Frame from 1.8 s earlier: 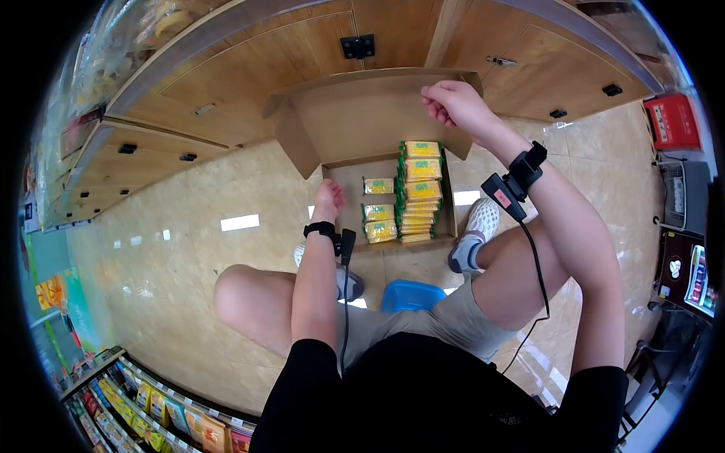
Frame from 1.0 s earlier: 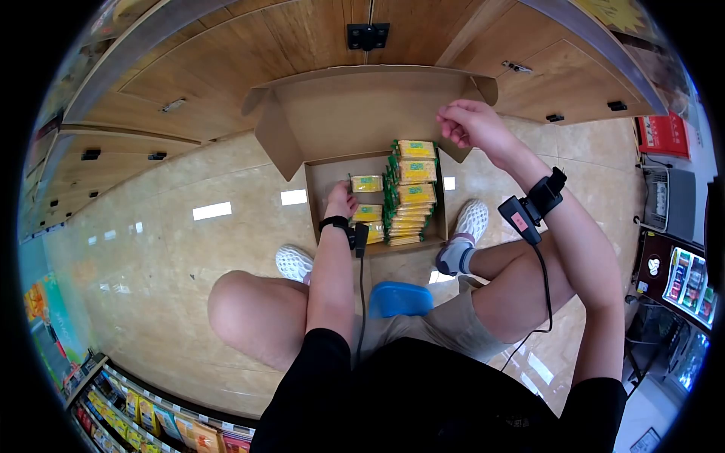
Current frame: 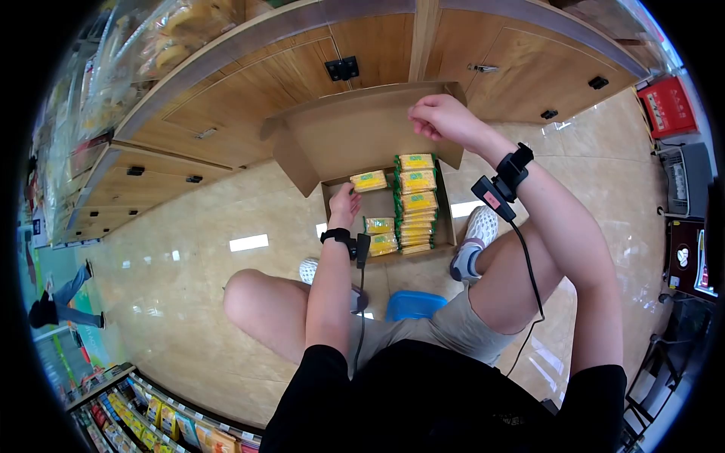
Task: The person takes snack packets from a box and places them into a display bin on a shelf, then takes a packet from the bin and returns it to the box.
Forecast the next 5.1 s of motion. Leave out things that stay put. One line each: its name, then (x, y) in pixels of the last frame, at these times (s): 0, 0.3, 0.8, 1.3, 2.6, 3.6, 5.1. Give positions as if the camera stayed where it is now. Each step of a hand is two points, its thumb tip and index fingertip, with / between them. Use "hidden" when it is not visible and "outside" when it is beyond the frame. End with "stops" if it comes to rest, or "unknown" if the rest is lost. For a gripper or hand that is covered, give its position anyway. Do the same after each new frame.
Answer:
yellow and green cracker packet: (368, 180) (373, 174) (377, 151) (381, 144) (351, 124) hidden hidden
left hand: (352, 184)/(353, 188) (352, 176)/(353, 178) (345, 145)/(348, 146) (346, 140)/(350, 139) (273, 130)/(289, 126) (240, 130)/(258, 124) (240, 121)/(256, 113)
right hand: (411, 112)/(413, 122) (408, 111)/(411, 121) (414, 109)/(416, 118) (388, 124)/(386, 131) (356, 110)/(352, 98) unknown

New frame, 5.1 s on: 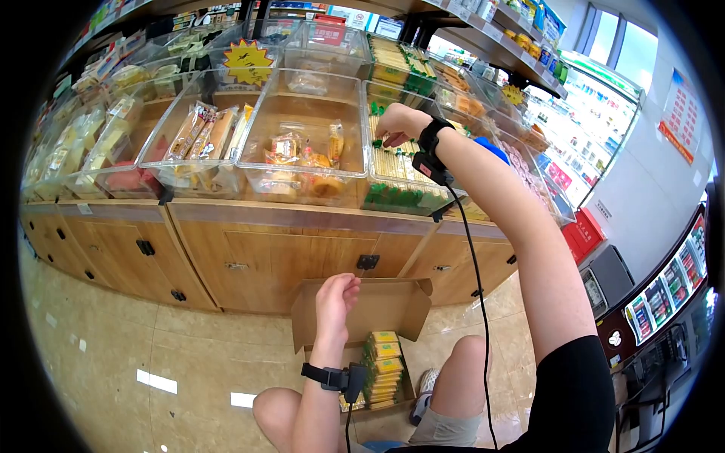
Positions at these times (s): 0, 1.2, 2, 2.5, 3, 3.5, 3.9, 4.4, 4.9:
left hand: (346, 277)/(352, 276) (350, 281)/(356, 281) (357, 291)/(362, 291) (349, 293)/(353, 293) (350, 296)/(353, 296) (346, 315)/(346, 318) (330, 349)/(328, 352) (343, 384)/(342, 390) (349, 384)/(347, 391)
right hand: (376, 135)/(378, 135) (411, 121)/(423, 132) (453, 188)/(464, 203) (452, 247)/(461, 261) (453, 257)/(459, 269) (433, 266)/(437, 274) (414, 282)/(417, 292) (419, 283)/(419, 291) (421, 282)/(421, 291)

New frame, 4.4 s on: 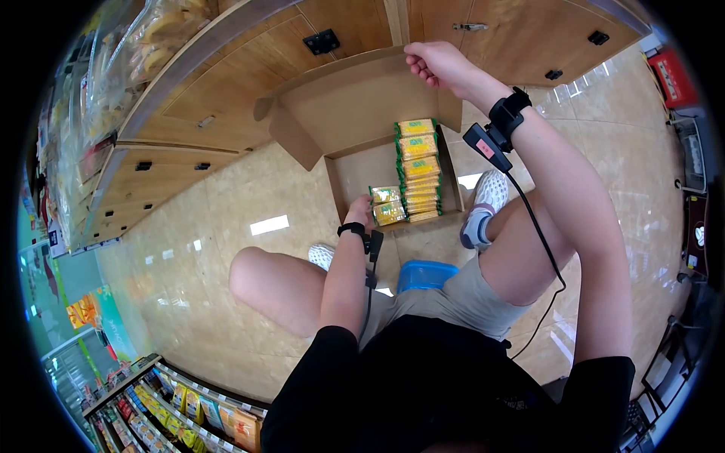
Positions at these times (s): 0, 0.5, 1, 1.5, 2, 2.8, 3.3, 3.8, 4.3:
yellow and green cracker packet: (389, 211) (389, 211) (391, 208) (378, 189) (354, 161) (347, 106) (344, 91) (334, 65) (274, 17)
left hand: (370, 195)/(373, 202) (377, 195)/(376, 204) (382, 205)/(376, 208) (365, 184)/(362, 185) (334, 157)/(332, 149) (310, 93)/(320, 88) (283, 101)/(297, 98) (273, 103)/(286, 100) (251, 104)/(264, 100)
right hand: (406, 51)/(410, 64) (408, 48)/(412, 62) (409, 50)/(412, 63) (398, 48)/(401, 62) (358, 65)/(363, 79) (343, 93)/(343, 92) (338, 80)/(339, 76) (329, 59)/(326, 44) (246, 6)/outside

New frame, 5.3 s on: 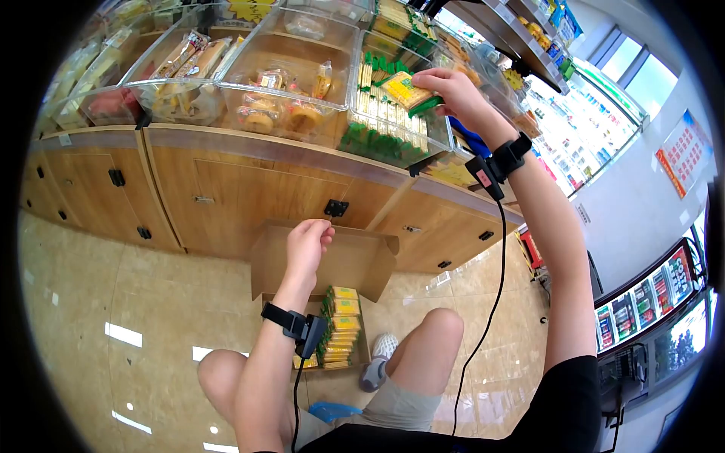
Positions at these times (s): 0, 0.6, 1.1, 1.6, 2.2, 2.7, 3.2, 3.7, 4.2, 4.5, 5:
yellow and green cracker packet: (407, 92) (388, 79) (386, 80) hidden hidden hidden hidden hidden hidden hidden hidden
left hand: (326, 221)/(330, 225) (323, 217)/(327, 219) (320, 214)/(325, 216) (321, 212)/(326, 214) (322, 215)/(327, 217) (321, 215)/(327, 217) (321, 216)/(325, 219) (317, 223)/(322, 225) (316, 231)/(322, 233) (321, 235)/(325, 238) (322, 240)/(327, 243)
right hand: (418, 79)/(413, 81) (390, 65)/(397, 73) (378, 67)/(387, 75) (373, 76)/(378, 79) (375, 94)/(378, 85) (379, 85)/(383, 81) (389, 76)/(396, 83) (427, 65)/(437, 77) (449, 106)/(457, 123) (447, 135)/(452, 153) (427, 175)/(430, 188)

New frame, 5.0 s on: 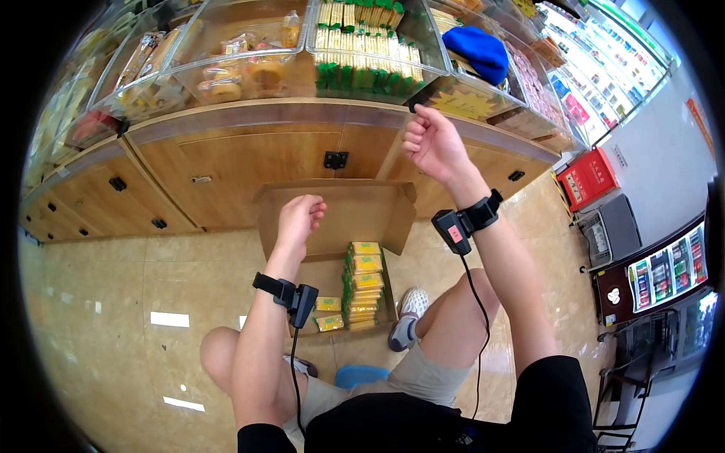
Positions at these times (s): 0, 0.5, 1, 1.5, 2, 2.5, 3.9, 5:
yellow and green cracker packet: (327, 304) (327, 304) (327, 304) (327, 304) (327, 304) (330, 302) (330, 265) (334, 236)
left hand: (314, 199)/(321, 201) (309, 210)/(315, 213) (292, 241)/(292, 243) (302, 287)/(303, 291) (313, 295)/(309, 302) (314, 296)/(314, 302) (311, 264)/(310, 266) (305, 229)/(310, 232)
right hand: (421, 107)/(428, 123) (420, 156)/(419, 167) (410, 164)/(397, 177) (400, 167)/(387, 181) (394, 173)/(384, 187) (366, 195)/(366, 207) (372, 189)/(368, 201) (357, 201)/(349, 207)

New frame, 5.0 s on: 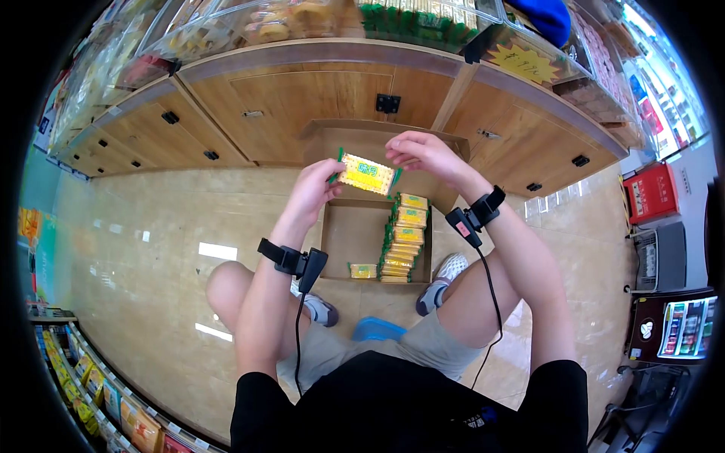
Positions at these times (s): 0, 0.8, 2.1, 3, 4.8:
yellow and green cracker packet: (366, 173) (367, 166) (401, 79) outside outside
left hand: (339, 164)/(344, 167) (340, 150)/(347, 151) (307, 131)/(314, 129) (300, 132)/(309, 130) unknown
right hand: (396, 143)/(390, 148) (378, 161)/(370, 149) (416, 73)/(407, 59) outside outside

